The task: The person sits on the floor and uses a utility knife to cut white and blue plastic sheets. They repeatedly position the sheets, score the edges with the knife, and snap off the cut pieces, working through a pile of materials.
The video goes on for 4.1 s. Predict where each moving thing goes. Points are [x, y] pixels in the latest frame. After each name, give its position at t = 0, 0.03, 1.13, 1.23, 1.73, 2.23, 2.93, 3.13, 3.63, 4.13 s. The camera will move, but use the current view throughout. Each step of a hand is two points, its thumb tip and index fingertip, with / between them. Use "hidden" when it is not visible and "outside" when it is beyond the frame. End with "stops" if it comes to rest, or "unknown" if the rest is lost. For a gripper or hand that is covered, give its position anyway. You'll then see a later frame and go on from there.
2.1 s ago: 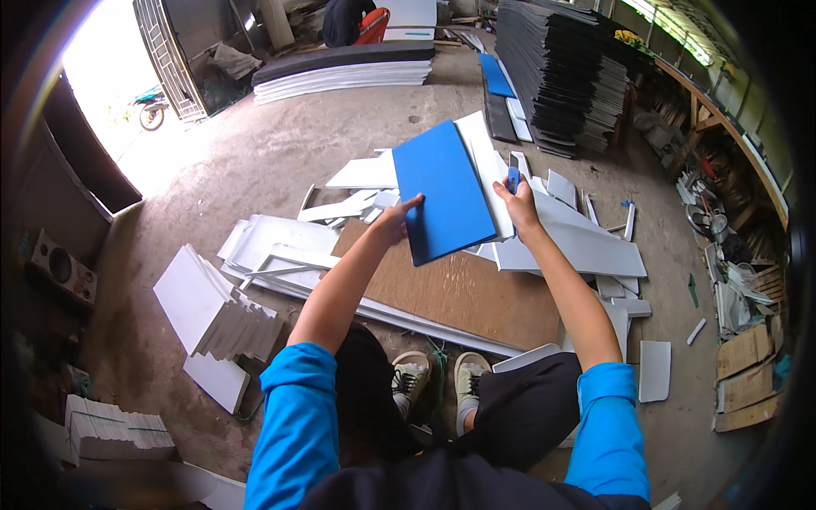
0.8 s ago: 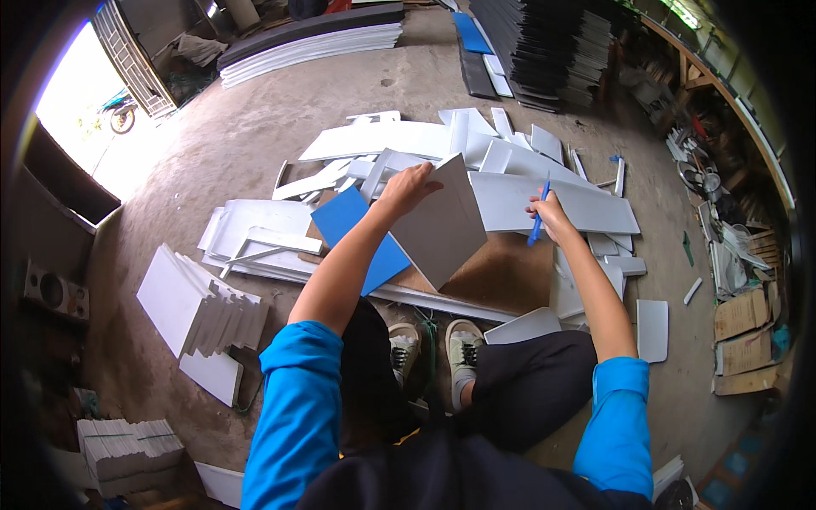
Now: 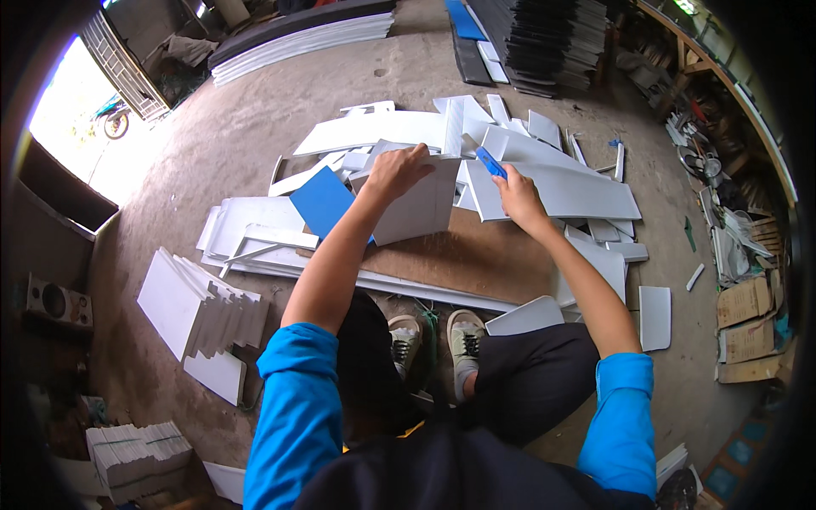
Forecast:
blue utility knife: [488, 161] [487, 157] [445, 173] [445, 173] [443, 170] [445, 176] [450, 188] [448, 186] [448, 188] [449, 200]
right hand: [496, 177]/[500, 176] [494, 175]/[499, 174] [443, 192]/[455, 186] [443, 192]/[454, 186] [442, 185]/[455, 184] [445, 190]/[456, 190] [449, 187]/[456, 183] [450, 193]/[458, 190] [452, 193]/[453, 190] [450, 203]/[455, 200]

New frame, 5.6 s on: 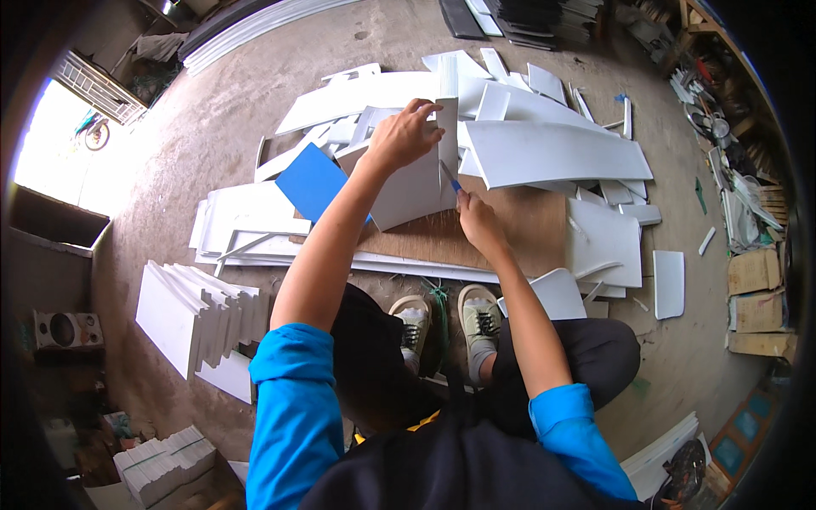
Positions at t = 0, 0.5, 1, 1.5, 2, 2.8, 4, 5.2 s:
blue utility knife: [454, 184] [453, 212] [447, 208] [466, 214] [486, 209] [479, 223] [475, 220] [451, 207]
left hand: [440, 135]/[436, 111] [436, 145]/[436, 132] [431, 152]/[431, 127] [400, 209]/[397, 162] [451, 234]/[442, 195] [449, 221]/[441, 198] [454, 228]/[440, 195] [438, 211]/[439, 188]
right hand: [461, 196]/[468, 206] [449, 215]/[451, 219] [447, 208]/[454, 219] [461, 215]/[467, 228] [482, 208]/[492, 220] [483, 230]/[484, 246] [479, 230]/[480, 240] [460, 218]/[463, 218]

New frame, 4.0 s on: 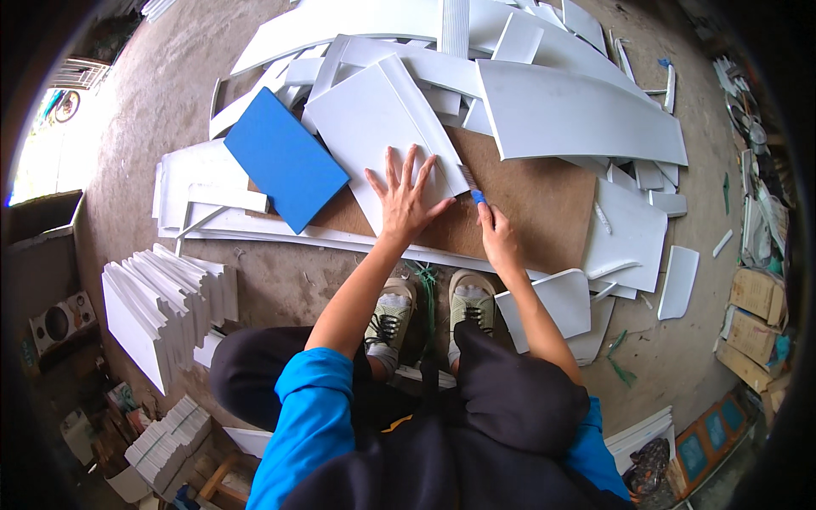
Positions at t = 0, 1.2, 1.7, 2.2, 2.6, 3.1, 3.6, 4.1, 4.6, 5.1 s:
small white plastic panel: [380, 142] [376, 141] [379, 141] [382, 141] [384, 140] [399, 140] [411, 99] [334, 11] [399, 50] [269, 66]
blue utility knife: [477, 195] [447, 174] [458, 197] [464, 211] [497, 218] [544, 240] [529, 230] stops
narrow white offcut strip: hidden hidden hidden hidden hidden hidden hidden outside [604, 20] [622, 108]
left hand: [449, 199]/[433, 156] [429, 175]/[431, 146] unknown
right hand: [481, 208]/[481, 216] [457, 187]/[462, 185] [468, 211]/[471, 207] [472, 223]/[477, 221] [496, 227]/[506, 220] [504, 199]/[514, 182] [524, 162]/[530, 155] [501, 10]/[484, 39] [610, 44]/[558, 45] [634, 116]/[606, 110]

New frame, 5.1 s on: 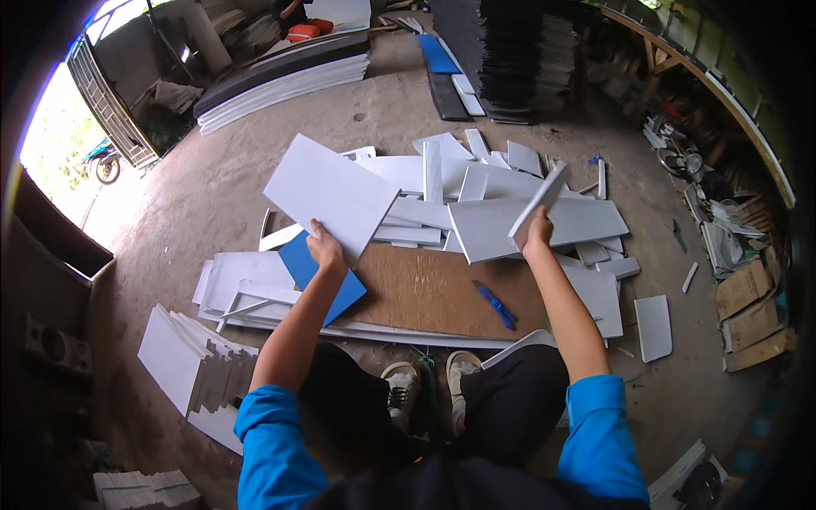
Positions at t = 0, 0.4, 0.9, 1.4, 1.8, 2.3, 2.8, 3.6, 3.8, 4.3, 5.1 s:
small white plastic panel: [331, 198] [374, 206] [291, 211] [152, 345] [170, 362] stops
blue utility knife: [495, 305] [495, 305] [495, 305] [495, 305] [495, 305] [495, 305] [491, 296] [524, 292] [528, 292] [532, 271] [475, 266]
narrow white offcut strip: [539, 204] [428, 246] [428, 246] [428, 246] [428, 246] [428, 246] [434, 245] [418, 199] stops
long white plastic sheet: [542, 226] [542, 226] [542, 226] [542, 226] [542, 226] [542, 226] [542, 226] [542, 226] [529, 228] [517, 261] [487, 260]
left hand: [315, 216]/[330, 226] [354, 218]/[346, 229] [291, 244]/[262, 235] [175, 400]/[165, 395] [200, 389]/[167, 403] [337, 307]/[320, 278] [442, 284]/[426, 261] [440, 222]/[426, 213] [466, 245]/[444, 234] [428, 282]/[409, 257] [365, 306]/[336, 280]
right hand: [542, 203]/[529, 210] [455, 210]/[448, 223] [343, 222]/[353, 241] [174, 328]/[195, 336] [213, 330]/[223, 306] [450, 273]/[457, 265] [495, 318]/[501, 296] [522, 312]/[531, 302] [523, 310]/[531, 302] [523, 288]/[533, 278] [488, 284]/[494, 262]

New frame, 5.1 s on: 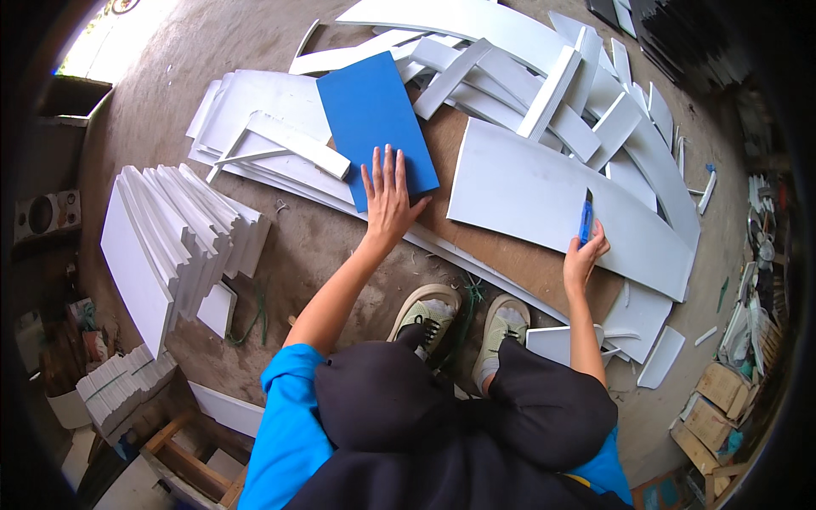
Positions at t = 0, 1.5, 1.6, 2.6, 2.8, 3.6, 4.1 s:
blue rectangular template board: [376, 127] [535, 182] [535, 182] [523, 198] stops
blue utility knife: [585, 221] [602, 259] stops
left hand: [426, 198]/[399, 153] [438, 190]/[448, 176] [434, 189]/[443, 173] [453, 194]/[460, 167] [453, 195]/[460, 168] [453, 200]/[458, 172] [450, 201]/[454, 170]
right hand: [578, 238]/[599, 221] [615, 213]/[621, 207] [610, 213]/[619, 206] [587, 224]/[605, 208] stops

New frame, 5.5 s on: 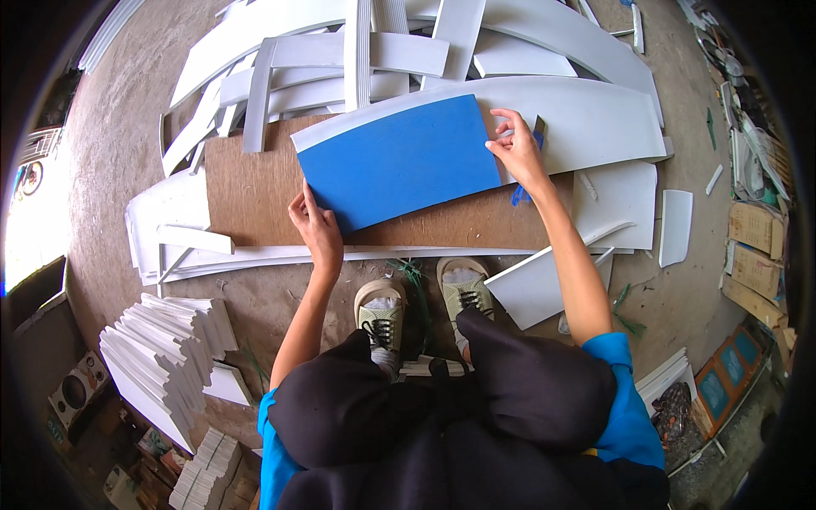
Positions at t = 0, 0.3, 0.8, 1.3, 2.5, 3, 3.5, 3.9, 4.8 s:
blue rectangular template board: [400, 162] [402, 163] [401, 159] [397, 165] [363, 183] [354, 190] [357, 186] [360, 192] [366, 207]
blue utility knife: [529, 163] [529, 163] [529, 163] [529, 163] [529, 163] [491, 180] [492, 178] [494, 178] [481, 173]
left hand: [322, 216]/[305, 181] [348, 204]/[318, 174] [379, 220]/[342, 164] [487, 188]/[465, 128] [296, 207]/[274, 195] [286, 190]/[252, 163] [405, 130]/[392, 98] [407, 129]/[397, 108] [407, 138]/[393, 119]
right hand: [488, 145]/[494, 114] [488, 144]/[494, 113] [481, 143]/[488, 116] [479, 149]/[487, 119] [448, 171]/[466, 148] [497, 167]/[513, 158] [483, 190]/[508, 164] [488, 192]/[511, 166] [482, 177]/[476, 193]

